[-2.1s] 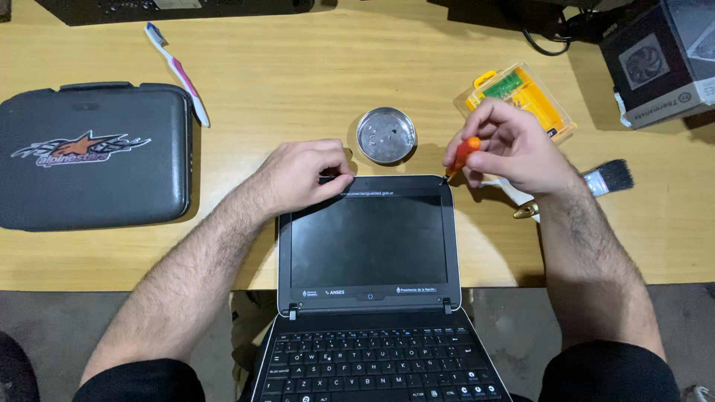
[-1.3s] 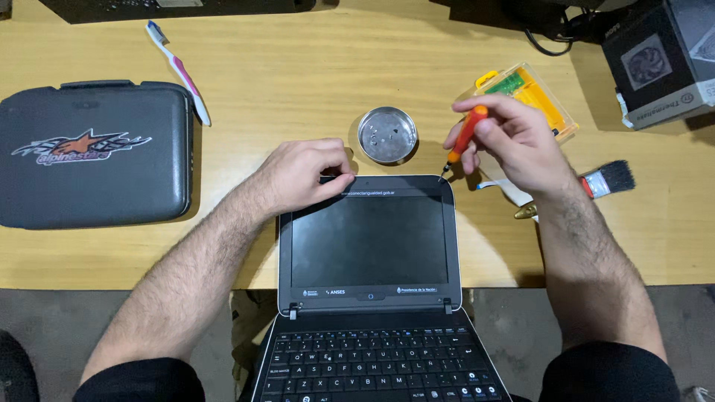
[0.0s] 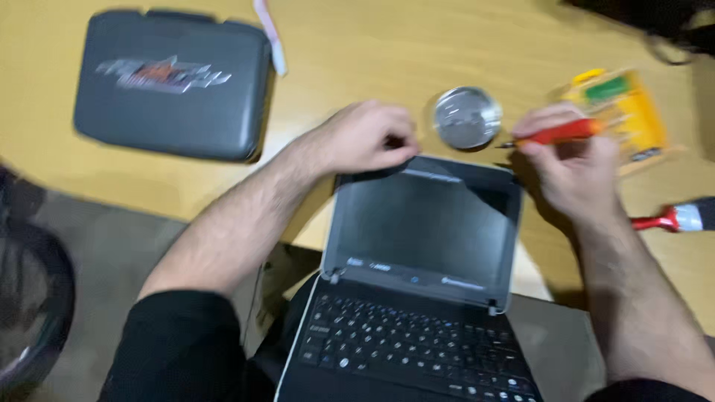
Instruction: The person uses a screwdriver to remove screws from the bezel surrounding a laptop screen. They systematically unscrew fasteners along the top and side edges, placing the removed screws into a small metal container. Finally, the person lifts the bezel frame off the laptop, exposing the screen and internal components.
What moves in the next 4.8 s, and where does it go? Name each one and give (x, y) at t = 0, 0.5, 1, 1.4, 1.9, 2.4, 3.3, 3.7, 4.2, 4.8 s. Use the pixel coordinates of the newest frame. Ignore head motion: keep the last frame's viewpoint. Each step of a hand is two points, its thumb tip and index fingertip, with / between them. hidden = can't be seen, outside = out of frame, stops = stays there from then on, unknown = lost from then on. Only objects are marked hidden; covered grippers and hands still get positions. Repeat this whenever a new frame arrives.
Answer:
orange and red screwdriver: (553, 134) (342, 254) (353, 248) (347, 265) (342, 275) (341, 283) (344, 273) (343, 268) (342, 274) (345, 275)
right hand: (520, 136)/(522, 133) (336, 275)/(320, 236) (346, 270)/(339, 235) (337, 291)/(329, 258) (335, 293)/(330, 268) (346, 290)/(324, 287) (347, 273)/(340, 271) (346, 271)/(339, 266) (345, 272)/(339, 271) (347, 291)/(340, 279)

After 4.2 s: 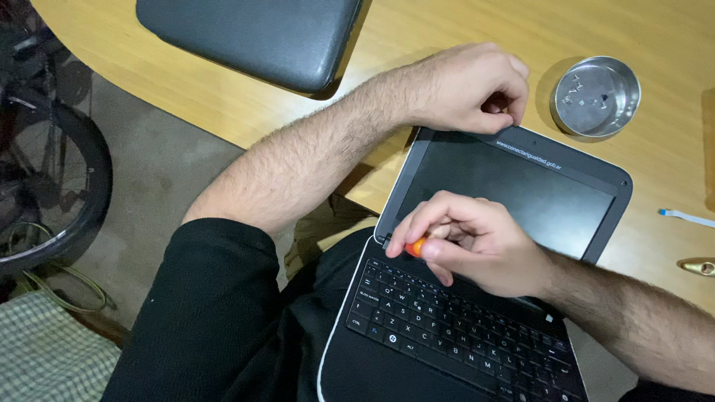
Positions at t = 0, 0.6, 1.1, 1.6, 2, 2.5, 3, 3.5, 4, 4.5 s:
orange and red screwdriver: (416, 247) (421, 250) (418, 247) (417, 242) (413, 238) (420, 241) (418, 223) (420, 219) (418, 219) (423, 218)
right hand: (421, 246)/(411, 242) (422, 269)/(413, 252) (420, 259)/(405, 246) (417, 246)/(401, 243) (419, 242)/(390, 233) (419, 267)/(413, 230) (428, 222)/(394, 211) (433, 217)/(399, 208) (430, 218)/(396, 209) (440, 212)/(404, 205)

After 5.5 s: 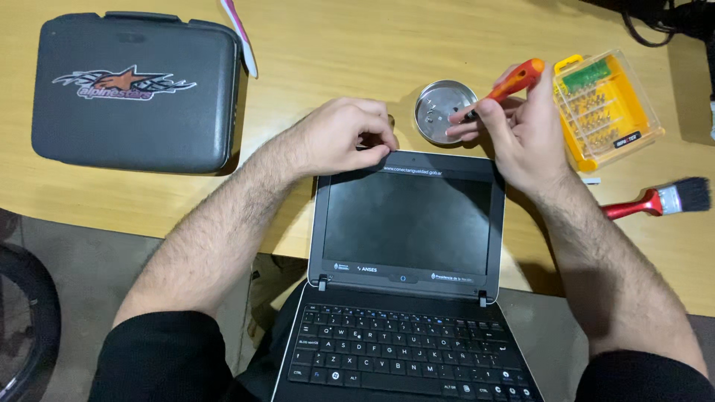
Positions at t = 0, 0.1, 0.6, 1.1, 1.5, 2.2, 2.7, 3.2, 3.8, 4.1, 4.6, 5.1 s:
orange and red screwdriver: (505, 88) (509, 88) (554, 108) (546, 119) (537, 124) (541, 124) (536, 141) (533, 151) (544, 153) (546, 149) (539, 162) (542, 140)
left hand: (384, 148)/(392, 152) (383, 149)/(392, 151) (399, 155)/(406, 148) (404, 157)/(403, 147) (405, 155)/(402, 145) (401, 156)/(400, 145) (404, 169)/(403, 159) (406, 176)/(403, 167) (405, 174)/(402, 165) stops
right hand: (483, 96)/(500, 93) (487, 98)/(499, 95) (521, 122)/(537, 104) (515, 133)/(532, 113) (509, 139)/(523, 118) (511, 144)/(523, 122) (508, 160)/(517, 142) (505, 172)/(515, 152) (512, 171)/(522, 153) (511, 168)/(520, 153) (505, 177)/(521, 159) (509, 163)/(551, 112)

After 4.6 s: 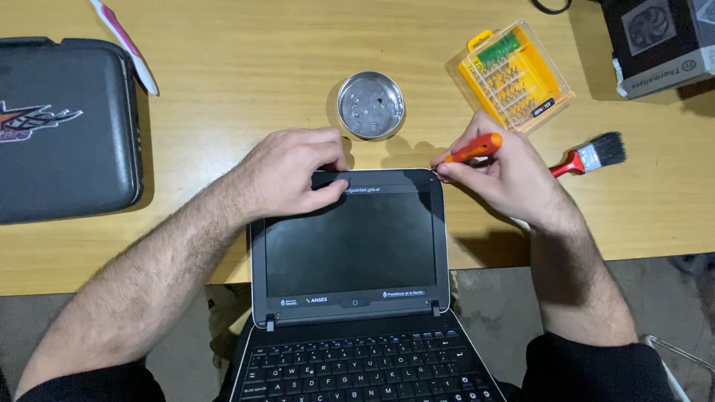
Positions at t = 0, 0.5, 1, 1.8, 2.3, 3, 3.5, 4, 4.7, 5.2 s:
orange and red screwdriver: (471, 151) (470, 128) (472, 121) (480, 115) (399, 122) (389, 110) (397, 119) (395, 141) (398, 113) (406, 113)
left hand: (342, 183)/(336, 173) (339, 182)/(337, 171) (349, 187)/(358, 167) (352, 191)/(354, 163) (317, 163)/(348, 156) (319, 162)/(339, 162) (322, 165)/(339, 164) (323, 172)/(333, 166) (327, 168)/(338, 162) (286, 161)/(289, 170)
right hand: (442, 170)/(454, 150) (444, 155)/(474, 99) (455, 135)/(474, 88) (458, 128)/(487, 81) (378, 151)/(395, 86) (368, 137)/(382, 74) (376, 144)/(394, 89) (371, 159)/(393, 125) (376, 138)/(392, 96) (381, 138)/(400, 93)

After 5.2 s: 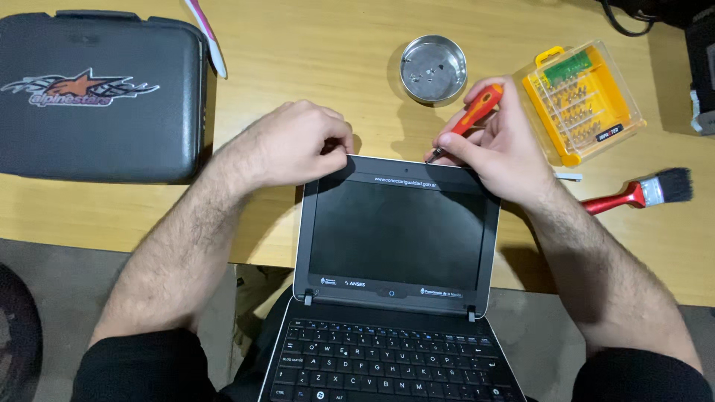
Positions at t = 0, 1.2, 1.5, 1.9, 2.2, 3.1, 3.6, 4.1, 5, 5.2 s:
orange and red screwdriver: (469, 118) (421, 144) (417, 153) (425, 120) (427, 114) (428, 113) (446, 112) (464, 115) (472, 119) (477, 111)
left hand: (344, 149)/(344, 159) (345, 156)/(352, 161) (345, 155)/(352, 159) (344, 154)/(352, 160) (346, 155)/(354, 161) (342, 152)/(356, 161) (331, 147)/(355, 159) (332, 149)/(350, 161) (406, 185)/(399, 160) (407, 186)/(401, 157)
right hand: (439, 139)/(466, 98) (393, 158)/(417, 131) (389, 163)/(408, 146) (394, 145)/(421, 107) (398, 136)/(421, 99) (403, 139)/(424, 105) (416, 134)/(445, 99) (433, 140)/(458, 104) (437, 147)/(467, 108) (446, 136)/(471, 99)

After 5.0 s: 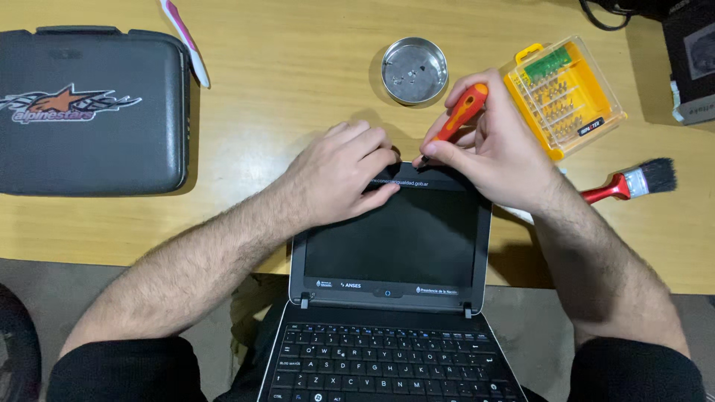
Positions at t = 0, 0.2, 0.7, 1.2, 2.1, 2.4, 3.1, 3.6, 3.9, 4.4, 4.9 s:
orange and red screwdriver: (457, 118) (462, 110) (459, 110) (428, 116) (344, 109) (344, 117) (349, 111) (351, 107) (345, 122) (345, 142) (352, 113)
left hand: (397, 185)/(389, 161) (398, 187)/(391, 158) (374, 151)/(369, 145) (308, 153)/(326, 164) (313, 158)/(322, 174) (301, 162)/(324, 173) (308, 158)/(320, 173) (303, 157)/(325, 171) (301, 162)/(318, 174) (306, 160)/(321, 175) (300, 164)/(322, 174)
right hand: (425, 147)/(452, 107) (433, 136)/(455, 98) (435, 134)/(451, 95) (400, 142)/(423, 103) (321, 139)/(337, 101) (321, 145)/(338, 107) (323, 139)/(343, 105) (327, 139)/(345, 101) (324, 154)/(341, 115) (329, 163)/(340, 136) (328, 148)/(346, 109)

